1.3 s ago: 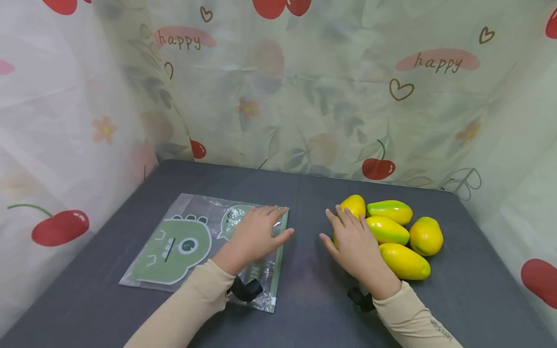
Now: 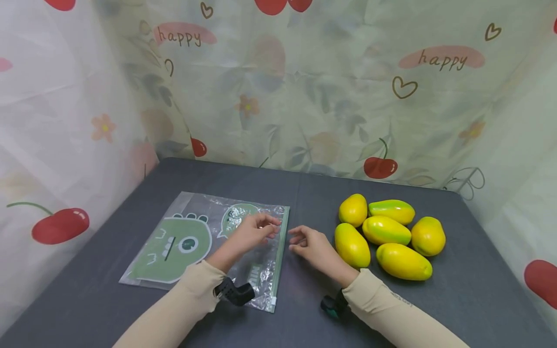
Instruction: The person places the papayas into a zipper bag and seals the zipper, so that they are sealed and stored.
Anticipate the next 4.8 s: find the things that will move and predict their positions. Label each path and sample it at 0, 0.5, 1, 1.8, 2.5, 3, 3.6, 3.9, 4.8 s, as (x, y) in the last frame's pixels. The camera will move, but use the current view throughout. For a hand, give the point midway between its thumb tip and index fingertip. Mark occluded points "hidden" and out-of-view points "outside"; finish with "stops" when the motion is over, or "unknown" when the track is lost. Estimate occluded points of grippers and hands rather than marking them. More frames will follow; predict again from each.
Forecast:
clear zipper bag with green cartoon print: (211, 246) (211, 246) (212, 246) (212, 246) (211, 243) (211, 239) (208, 231) (206, 231) (216, 237)
left hand: (278, 224) (278, 233) (282, 236) (279, 237) (270, 219) (266, 205) (267, 198) (268, 199) (273, 214)

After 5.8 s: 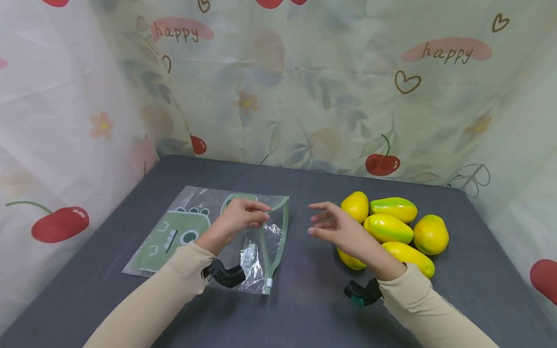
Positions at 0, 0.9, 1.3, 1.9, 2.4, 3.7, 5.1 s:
large yellow papaya: (407, 260) (407, 260) (407, 260) (407, 260) (407, 260) (405, 260) (394, 236)
left hand: (270, 213) (267, 207) (265, 205) (264, 203) stops
right hand: (308, 217) (383, 210) (392, 224) (399, 241) (399, 248) (395, 253) (390, 230)

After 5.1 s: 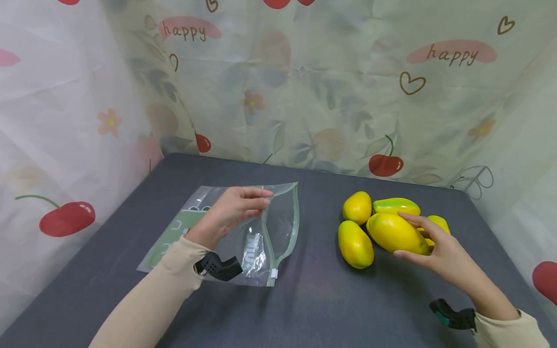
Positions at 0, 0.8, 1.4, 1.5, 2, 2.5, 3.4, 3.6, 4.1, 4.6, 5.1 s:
clear zipper bag with green cartoon print: (224, 233) (225, 234) (227, 234) (227, 234) (229, 234) (231, 234) (235, 232) stops
large yellow papaya: (398, 235) (364, 230) (339, 237) (335, 238) (318, 244) (311, 242) (307, 245) (306, 245) (300, 245) (293, 246) (285, 246)
left hand: (271, 198) (273, 199) (275, 199) (276, 199) (279, 201) (280, 200) stops
right hand: (393, 229) (361, 225) (337, 233) (333, 235) (316, 241) (308, 238) (303, 241) (303, 241) (300, 241) stops

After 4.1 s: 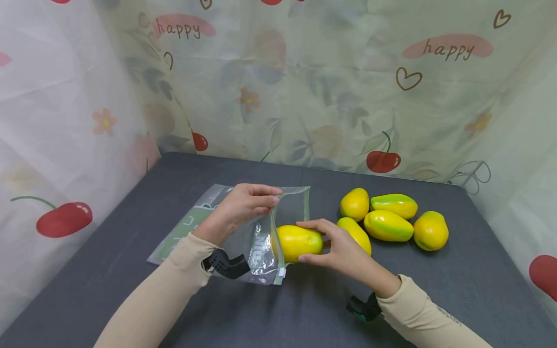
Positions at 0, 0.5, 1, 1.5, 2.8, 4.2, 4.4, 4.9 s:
large yellow papaya: (296, 244) (288, 245) (280, 245) (276, 244) (258, 250) stops
right hand: (297, 239) (296, 238) (295, 242) (294, 245) (351, 214) (345, 235) stops

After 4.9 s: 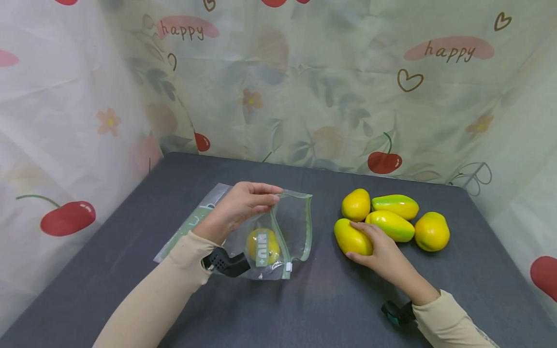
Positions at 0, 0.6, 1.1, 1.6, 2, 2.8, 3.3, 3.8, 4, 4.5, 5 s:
yellow papaya: (353, 240) (352, 234) (347, 229) (333, 233) (319, 238) (305, 245) (302, 246) (296, 248) (296, 248) (291, 248) (288, 248)
right hand: (346, 235) (345, 232) (341, 229) (327, 234) (316, 237) (303, 242) (300, 244) (299, 245) stops

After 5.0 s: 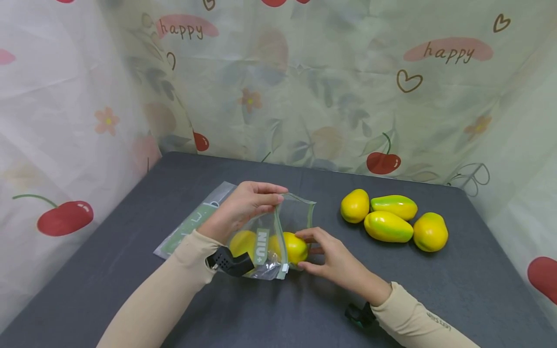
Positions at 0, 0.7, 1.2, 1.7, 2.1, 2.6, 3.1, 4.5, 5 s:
yellow papaya: (287, 248) (280, 248) (275, 246) stops
yellow papaya with green streak: (388, 227) (388, 227) (388, 227) (388, 227) (388, 227) (388, 227) (388, 227) (385, 228) (380, 235)
right hand: (296, 248) (295, 252) (293, 256) (295, 254) (313, 243) (350, 220) (383, 203) (379, 220) (373, 229)

